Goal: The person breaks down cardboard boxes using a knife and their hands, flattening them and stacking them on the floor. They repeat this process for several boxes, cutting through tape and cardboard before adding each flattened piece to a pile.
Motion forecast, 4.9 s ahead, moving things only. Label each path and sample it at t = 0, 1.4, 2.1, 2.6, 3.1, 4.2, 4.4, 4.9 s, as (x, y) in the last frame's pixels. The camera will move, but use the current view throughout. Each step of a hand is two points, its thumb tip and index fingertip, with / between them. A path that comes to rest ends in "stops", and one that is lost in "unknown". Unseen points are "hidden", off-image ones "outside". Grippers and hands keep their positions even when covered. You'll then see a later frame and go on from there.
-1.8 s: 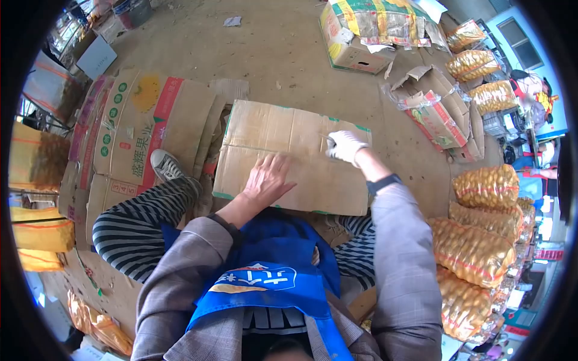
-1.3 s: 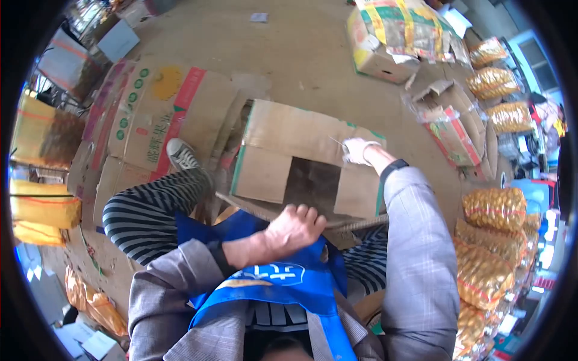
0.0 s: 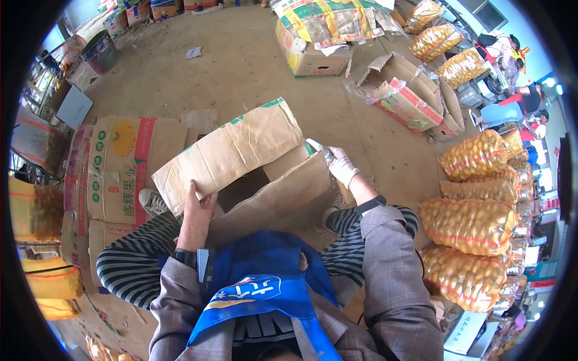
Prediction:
knife with wooden handle: (325, 155) (375, 146) (304, 190) (314, 168) (330, 136) (360, 64) (361, 110) (354, 133)
cardboard box with green ends and fruit print: (253, 176) (222, 109) (229, 189) (229, 188) (240, 162) (108, 137) (115, 223) (134, 194)
left hand: (191, 180)/(197, 184) (224, 155)/(218, 147) (269, 244)/(261, 237) (201, 220)/(195, 199) (152, 209)/(162, 188) (35, 240)/(25, 205) (66, 268)/(61, 247) (146, 252)/(119, 226)
right hand: (320, 149)/(313, 147) (371, 145)/(361, 147) (307, 192)/(314, 190) (255, 213)/(254, 206) (316, 126)/(320, 135) (347, 47)/(338, 39) (352, 97)/(348, 96) (345, 116)/(340, 124)

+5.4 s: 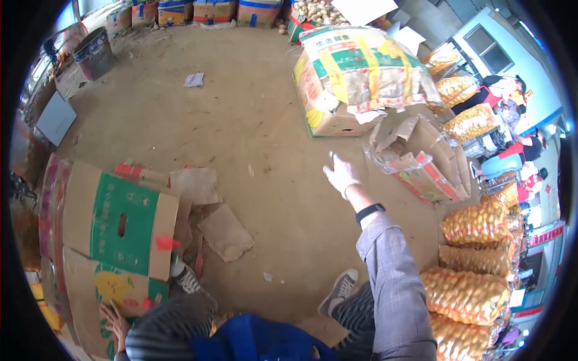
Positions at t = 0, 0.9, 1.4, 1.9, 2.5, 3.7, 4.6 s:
knife with wooden handle: (333, 161) (344, 123) (359, 234) (336, 304) (331, 178) hidden hidden
cardboard box with banana print: (330, 110) (322, 94) (325, 154) (305, 246) (298, 269) stops
worn cardboard box with yellow tape: (366, 70) (366, 70) (366, 70) (366, 70) (352, 138) (124, 181) (77, 295)
right hand: (326, 168)/(333, 153) (325, 103)/(331, 101) (343, 216)/(343, 215) (338, 311)/(338, 303) (331, 165)/(357, 157) unknown

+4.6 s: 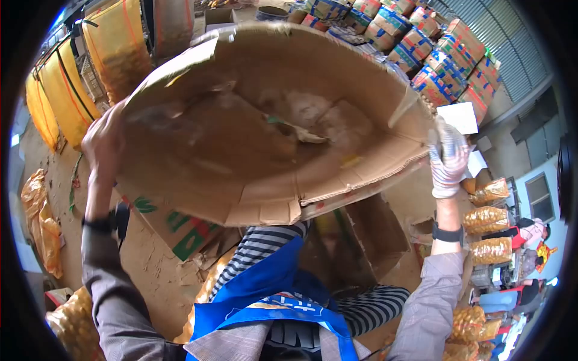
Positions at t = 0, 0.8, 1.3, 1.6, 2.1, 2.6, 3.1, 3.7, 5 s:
knife with wooden handle: (437, 144) (326, 173) (261, 163) (253, 173) (337, 206) (321, 212) (298, 196) (340, 200) (359, 240)
cardboard box with banana print: (357, 239) (357, 239) (357, 239) (357, 239) (357, 239) (357, 239) (357, 239) (357, 239) (363, 229)
worn cardboard box with yellow tape: (275, 126) (207, 177) (207, 168) (213, 163) (223, 156) (212, 148) (222, 165) (229, 162) (278, 156)
left hand: (119, 125)/(125, 106) (174, 258)/(182, 238) (188, 256)/(194, 228) (187, 209)/(186, 177) (186, 203)/(183, 176) (195, 206)/(183, 176) (200, 221)/(192, 191) (195, 217)/(189, 194) (269, 131)/(274, 120)
right hand: (425, 135)/(432, 120) (326, 176)/(326, 168) (266, 168)/(257, 154) (254, 179)/(248, 169) (329, 203)/(328, 200) (312, 201)/(312, 197) (288, 184)/(290, 181) (341, 174)/(339, 174) (358, 243)/(362, 244)

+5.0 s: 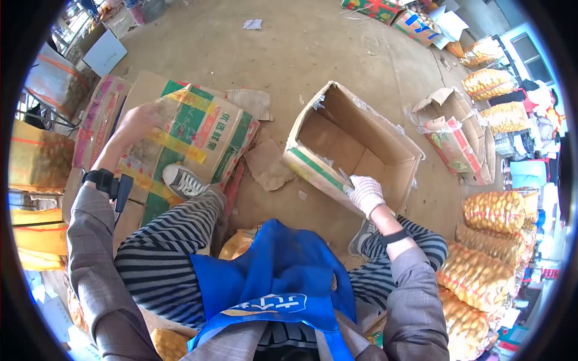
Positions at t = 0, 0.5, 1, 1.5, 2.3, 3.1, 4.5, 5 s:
knife with wooden handle: (348, 180) (434, 182) (395, 198) (382, 164) hidden (364, 188) (401, 240) (440, 235)
cardboard box with banana print: (354, 149) (338, 161) (350, 133) (304, 183) (309, 187) (316, 192) (307, 204) (325, 180)
left hand: (156, 125)/(157, 106) (278, 174)/(270, 129) (311, 171)/(295, 158) (319, 235)/(332, 222) (238, 163)/(230, 155) (249, 167)/(241, 150) (301, 187)/(295, 171) (315, 149)/(298, 146)
right hand: (348, 186)/(354, 183) (426, 146)/(424, 151) (381, 176)/(386, 177) (372, 166)/(379, 154) (302, 176)/(307, 183) (363, 198)/(366, 193) (407, 206)/(401, 206) (454, 213)/(448, 205)

